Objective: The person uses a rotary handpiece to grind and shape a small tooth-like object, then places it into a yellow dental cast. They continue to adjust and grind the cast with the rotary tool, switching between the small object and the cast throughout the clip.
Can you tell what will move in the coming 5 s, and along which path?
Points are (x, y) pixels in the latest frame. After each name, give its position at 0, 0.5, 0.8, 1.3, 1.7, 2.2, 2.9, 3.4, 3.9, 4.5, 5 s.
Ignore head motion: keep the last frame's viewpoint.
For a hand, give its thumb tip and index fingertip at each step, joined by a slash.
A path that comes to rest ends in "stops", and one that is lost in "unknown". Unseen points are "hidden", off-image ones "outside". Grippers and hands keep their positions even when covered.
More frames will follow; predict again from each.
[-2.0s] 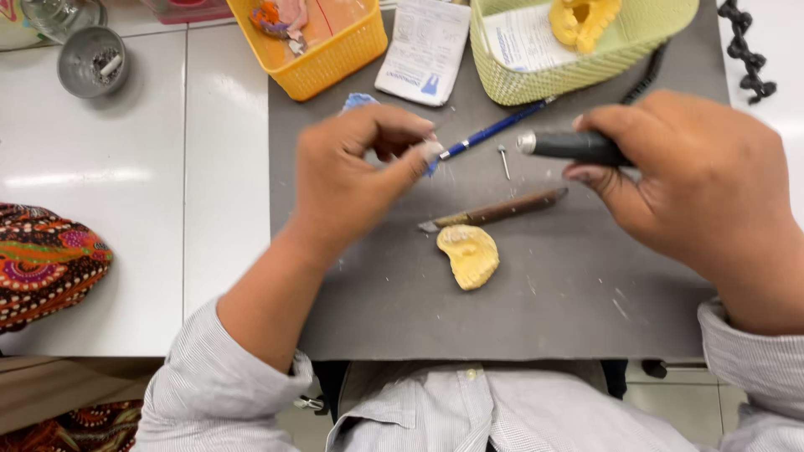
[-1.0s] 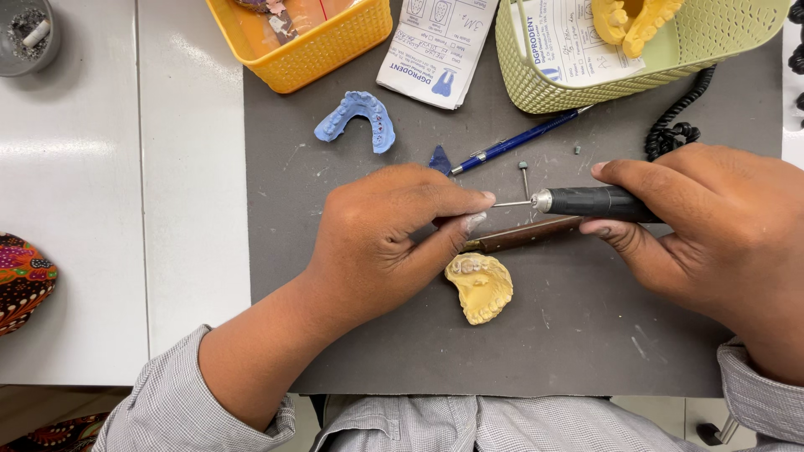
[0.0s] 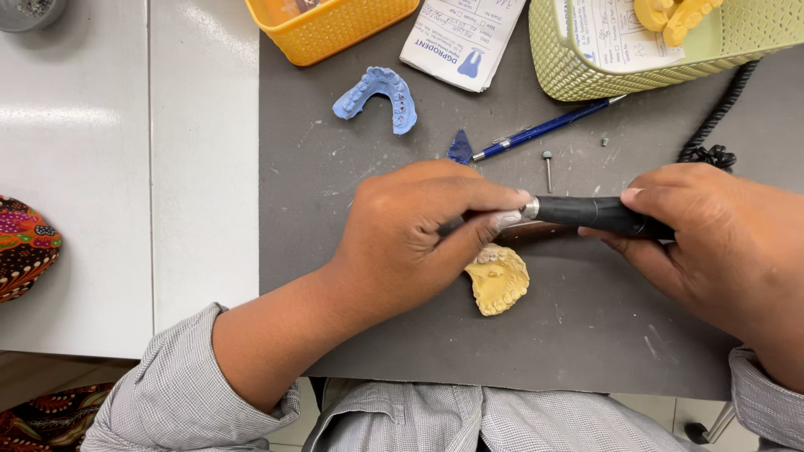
black rotary handpiece: (613, 215) (634, 230) (633, 232) (781, 127) (764, 202) outside (679, 258) (676, 255) (678, 275) (660, 286) (642, 279)
light blue grinding bur: (515, 212) (520, 224) (519, 222) hidden hidden hidden (553, 127) (563, 113) (579, 113) (587, 116) (571, 127)
yellow dental cast: (498, 279) (498, 279) (498, 279) (503, 279) (497, 268) (515, 291) (535, 253) (536, 248) (547, 255) (546, 256) (537, 247)
small tooth-like dental piece: (487, 256) (487, 256) (487, 256) (487, 256) (489, 243) (504, 267) (525, 232) (521, 233) (513, 244) (524, 244) hidden
left hand: (502, 217)/(515, 192) (512, 239)/(516, 212) (509, 236)/(511, 211) (489, 272)/(488, 227) (491, 267)/(488, 230) (509, 288)/(509, 252) (505, 275)/(497, 225) (506, 253)/(510, 216) (510, 257)/(517, 232) (519, 250)/(505, 225) (511, 239)/(503, 211)
right hand: (601, 234)/(640, 182) (609, 258)/(649, 218) (604, 252)/(651, 201) (690, 179)/(704, 156) (710, 179)/(728, 153) outside (576, 257)/(617, 203) (582, 259)/(629, 197) (578, 277)/(623, 209) (559, 297)/(611, 226) (544, 281)/(594, 224)

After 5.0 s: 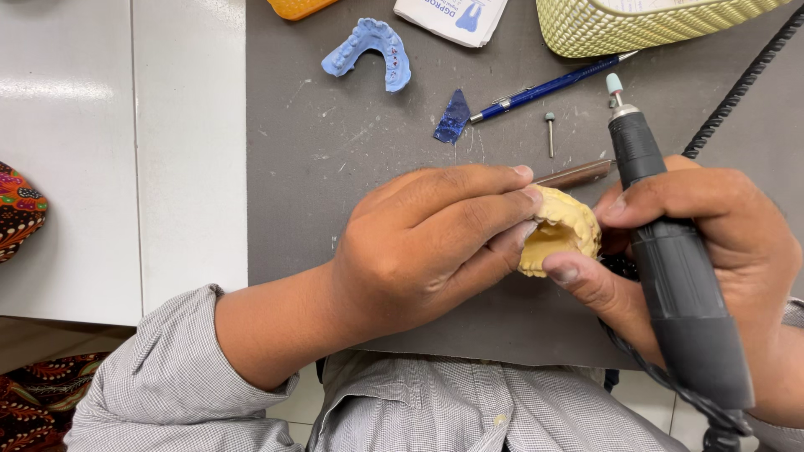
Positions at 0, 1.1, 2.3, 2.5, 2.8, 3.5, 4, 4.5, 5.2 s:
black rotary handpiece: (676, 270) (712, 210) (622, 233) (619, 234) (619, 237) (620, 244) (629, 242) (622, 244) (619, 248)
light blue grinding bur: (614, 85) hidden (574, 242) (572, 242) (572, 247) (574, 255) (585, 255) (577, 257) (574, 263)
yellow dental cast: (560, 231) (537, 200) stops
small tooth-like dental piece: hidden (529, 213) (553, 247) (550, 247) (550, 246) (551, 250) (552, 255) (552, 259) (549, 262)
left hand: (533, 223)/(528, 195) (513, 232)/(531, 195) (533, 263)/(549, 232) (532, 263)/(547, 231) (530, 263)/(546, 229) (529, 266)/(545, 237) (534, 270)/(544, 246) stops
right hand: (562, 263)/(627, 204) (700, 281)/(743, 187) (534, 272)/(619, 232) (533, 275)/(617, 233) (534, 277)/(617, 237) (533, 277)/(617, 236) (534, 270)/(630, 237) (530, 276)/(618, 241) (532, 272)/(618, 240)

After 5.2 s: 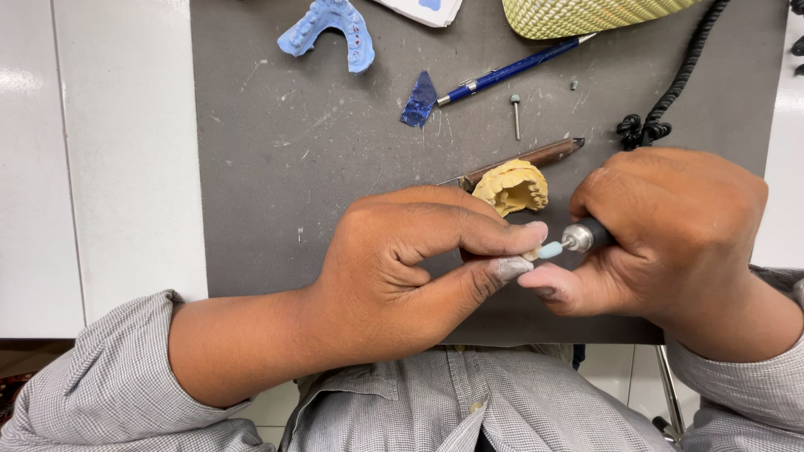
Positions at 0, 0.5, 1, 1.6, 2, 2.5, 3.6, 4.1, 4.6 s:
light blue grinding bur: (551, 250) (550, 254) (562, 246) (551, 253) (551, 256) (560, 260) (553, 258) (557, 266) (549, 260)
right hand: (510, 262)/(594, 224) (509, 266)/(595, 227) (514, 263)/(608, 226) (507, 268)/(594, 227) (507, 271)/(590, 226) (510, 267)/(598, 227) (509, 279)/(585, 233) (512, 280)/(588, 233) (506, 275)/(587, 235)

